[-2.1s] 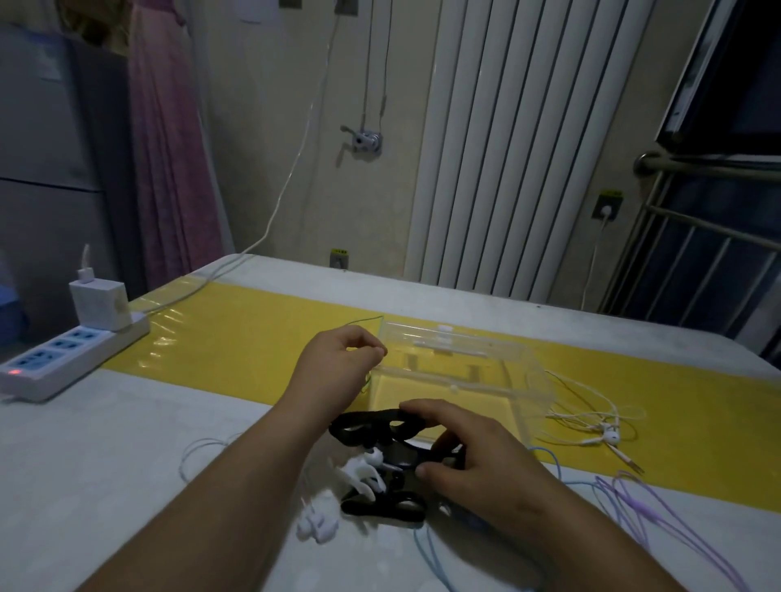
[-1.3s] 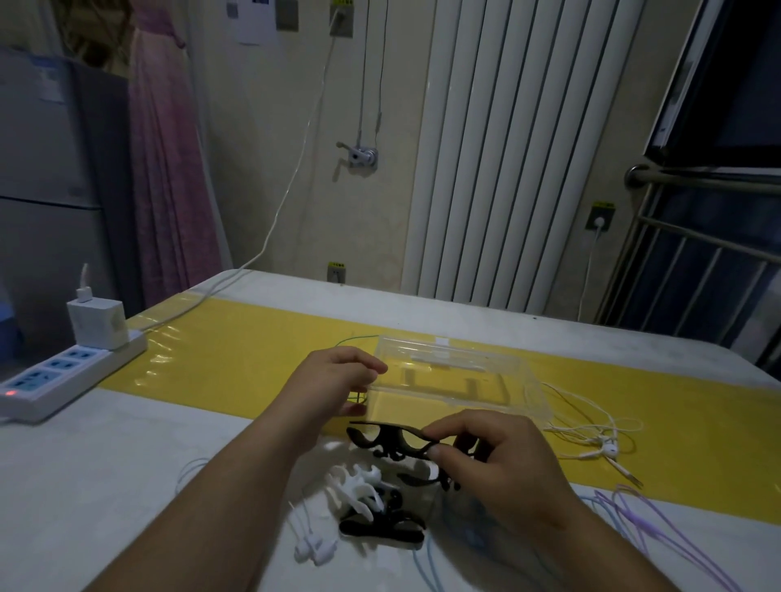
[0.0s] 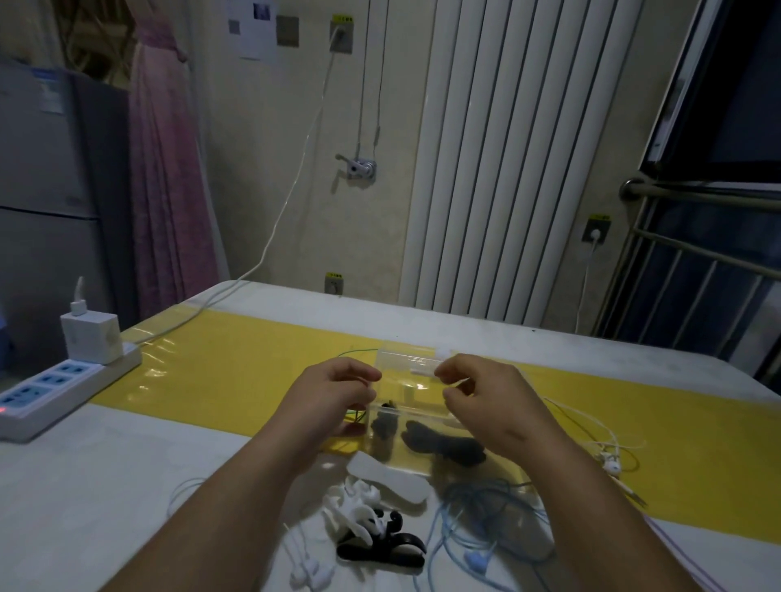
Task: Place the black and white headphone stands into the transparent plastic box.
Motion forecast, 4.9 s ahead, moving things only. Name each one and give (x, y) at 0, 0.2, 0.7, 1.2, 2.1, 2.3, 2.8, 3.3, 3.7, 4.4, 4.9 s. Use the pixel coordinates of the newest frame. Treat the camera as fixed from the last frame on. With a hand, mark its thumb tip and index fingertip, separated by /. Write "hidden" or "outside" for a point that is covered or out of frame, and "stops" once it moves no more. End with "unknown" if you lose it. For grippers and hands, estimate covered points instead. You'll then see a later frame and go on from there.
bunch of white headphone stands: (369, 491) (369, 491) (369, 491) (361, 494) (363, 475) (383, 449) (470, 356) (443, 383) (414, 408) stops
bunch of black and white headphone stands: (376, 542) (376, 542) (376, 542) (376, 542) (376, 542) (376, 542) (376, 542) (376, 542) (376, 542) (376, 542) (389, 488)
right hand: (445, 383)/(431, 364) (452, 367)/(437, 365) (409, 455)/(395, 447) (343, 520)/(348, 449) (371, 483)/(380, 468) (398, 460)/(397, 446) (485, 367)/(488, 359) (464, 376)/(453, 361) (444, 407)/(434, 411) (375, 577)/(350, 476) (382, 498)/(362, 444)

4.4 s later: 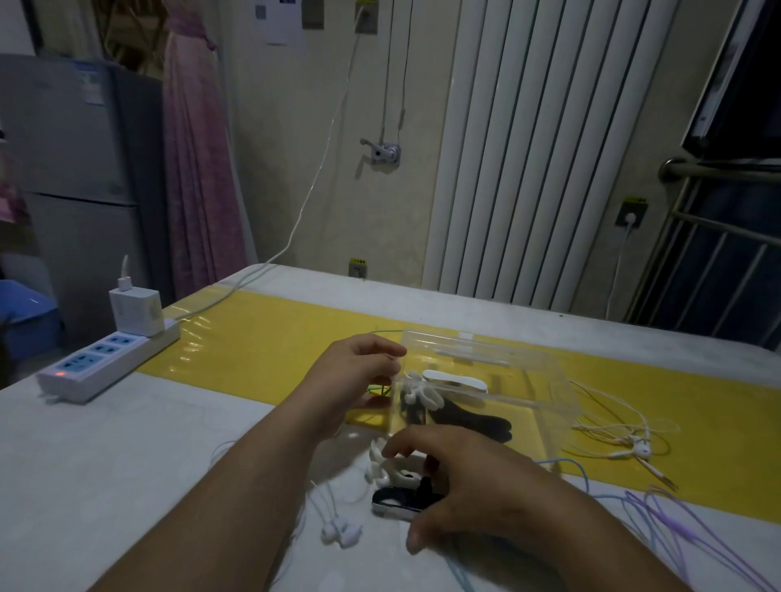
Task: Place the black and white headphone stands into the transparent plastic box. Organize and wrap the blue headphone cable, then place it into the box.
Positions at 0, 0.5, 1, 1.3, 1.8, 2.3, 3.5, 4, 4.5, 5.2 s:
bunch of black and white headphone stands: (400, 491) (417, 447) (447, 397) (483, 356) (486, 336) (473, 394) stops
transparent plastic box: (480, 395) (480, 395) (480, 395) (480, 395) (480, 395) (483, 393) (506, 395) (496, 390) stops
blue wired earphones: (500, 548) (500, 548) (500, 548) (500, 548) (500, 548) (500, 548) (500, 548) (561, 537) (561, 517) (575, 488)
left hand: (395, 366)/(408, 358) (396, 367)/(407, 358) (395, 369)/(408, 358) (397, 369)/(407, 359) (397, 368)/(407, 359) (410, 356)/(413, 359) (460, 394)/(449, 381) (505, 475)/(492, 443) (463, 429)/(473, 421) (427, 337)/(421, 366)
right hand: (401, 536)/(376, 443) (407, 464)/(388, 413) (448, 418)/(432, 377) (477, 380)/(470, 339) (491, 356)/(487, 335) (512, 355)/(504, 348) (519, 431)/(503, 426) (540, 458)/(519, 439) (520, 439)/(522, 434) (553, 373)/(554, 385)

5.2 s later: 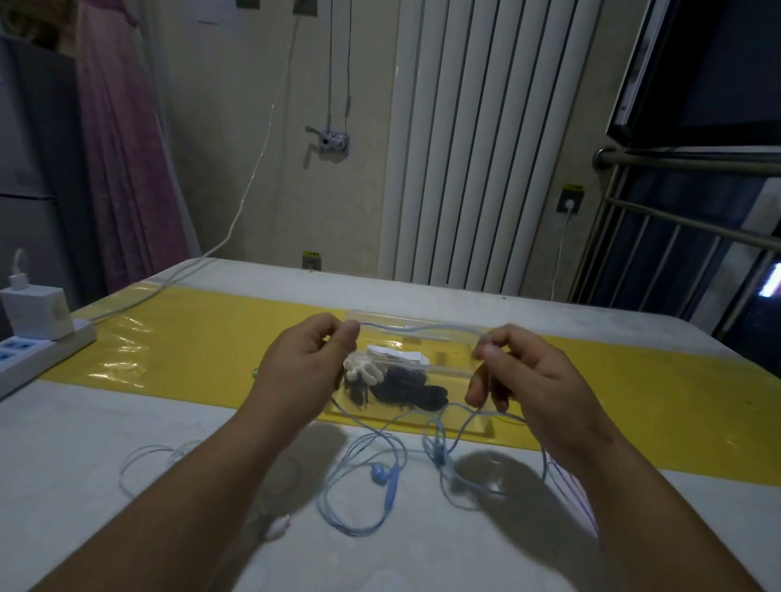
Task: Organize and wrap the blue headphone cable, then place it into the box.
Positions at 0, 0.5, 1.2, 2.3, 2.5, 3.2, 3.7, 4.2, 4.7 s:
blue wired earphones: (412, 447) (414, 443) (401, 440) (399, 441) (394, 442) (404, 439) (402, 434) (403, 434) (415, 438)
left hand: (354, 321)/(348, 351) (374, 338)/(385, 357) (316, 302)/(333, 315) (343, 317)/(359, 338) (337, 317)/(352, 334) (355, 323)/(366, 337) (363, 332)/(370, 339) (353, 323)/(361, 329) (309, 298)/(307, 316)
right hand: (474, 348)/(474, 360) (474, 347)/(470, 360) (515, 323)/(507, 355) (492, 339)/(480, 340) (507, 325)/(492, 333) (415, 391)/(423, 405) (436, 372)/(423, 399) (419, 383)/(399, 398) (439, 378)/(437, 405)

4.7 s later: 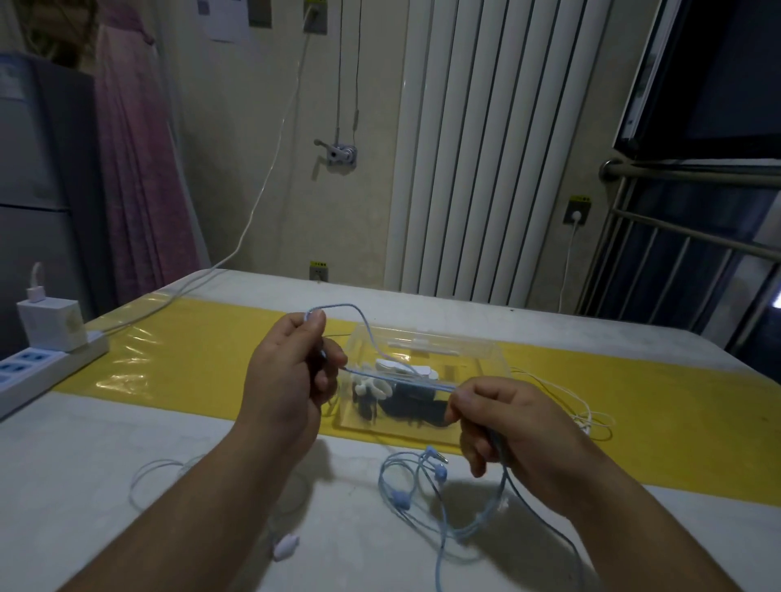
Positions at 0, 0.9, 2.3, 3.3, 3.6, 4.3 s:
blue wired earphones: (427, 456) (425, 462) (421, 455) (436, 456) (412, 418) (416, 375)
left hand: (320, 312)/(318, 331) (408, 380)/(418, 354) (410, 368)/(402, 388) (437, 394)/(438, 357) (395, 347)/(399, 377) (385, 368)/(370, 396)
right hand: (451, 395)/(449, 422) (450, 394)/(435, 414) (451, 387)/(451, 410) (461, 379)/(461, 399) (459, 391)/(455, 394) (527, 337)/(505, 354)

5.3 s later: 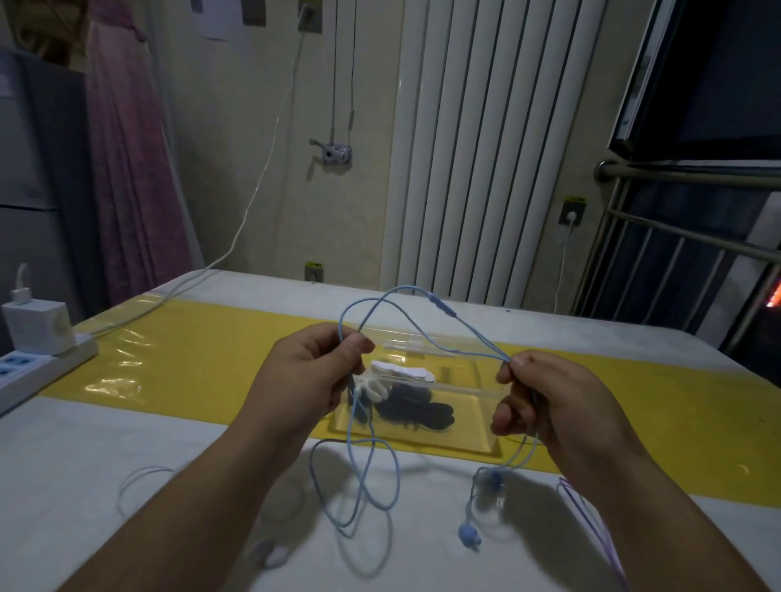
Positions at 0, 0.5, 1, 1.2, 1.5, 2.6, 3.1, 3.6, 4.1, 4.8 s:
blue wired earphones: (397, 385) (408, 427) (406, 436) (403, 401) (398, 375) (401, 389) (413, 396) (411, 384) (402, 370) (400, 372)
left hand: (356, 338)/(370, 351) (359, 343)/(376, 352) (430, 403)/(433, 414) (388, 363)/(385, 385) (340, 320)/(350, 340) (394, 395)/(402, 385) (405, 376)/(406, 369) (314, 315)/(331, 329) (314, 311)/(326, 323) (310, 311)/(325, 334)
right hand: (511, 359)/(498, 383) (501, 361)/(493, 380) (461, 378)/(454, 395) (469, 376)/(466, 403) (487, 371)/(490, 404) (488, 368)/(478, 391) (416, 441)/(419, 411) (444, 417)/(467, 437) (458, 413)/(476, 432) (452, 409)/(500, 455)

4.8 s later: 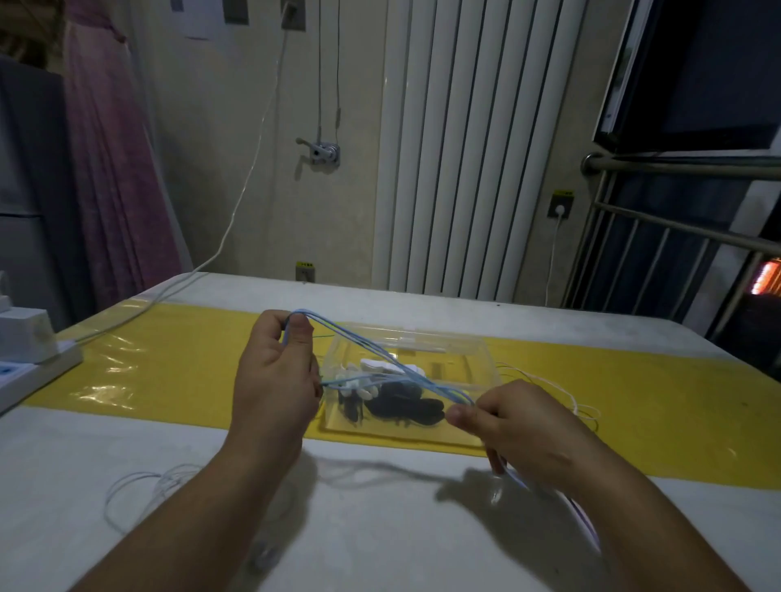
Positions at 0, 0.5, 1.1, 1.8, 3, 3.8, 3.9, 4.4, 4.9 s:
blue wired earphones: (388, 369) (384, 372) (379, 376) (366, 360) (363, 363) (352, 361) (349, 360) (355, 397) (391, 424)
left hand: (296, 311)/(311, 333) (284, 304)/(296, 336) (265, 299)/(282, 345) (244, 313)/(264, 331) (265, 313)/(272, 333) (264, 305)/(276, 287) (251, 297)/(270, 282) (277, 311)/(304, 315) (369, 350)/(357, 395)
right hand: (441, 404)/(490, 448) (437, 428)/(484, 451) (442, 416)/(494, 443) (444, 386)/(494, 415) (450, 385)/(481, 423) (436, 397)/(454, 432) (433, 402)/(451, 435) (435, 400)/(443, 435) (442, 375)/(431, 392)

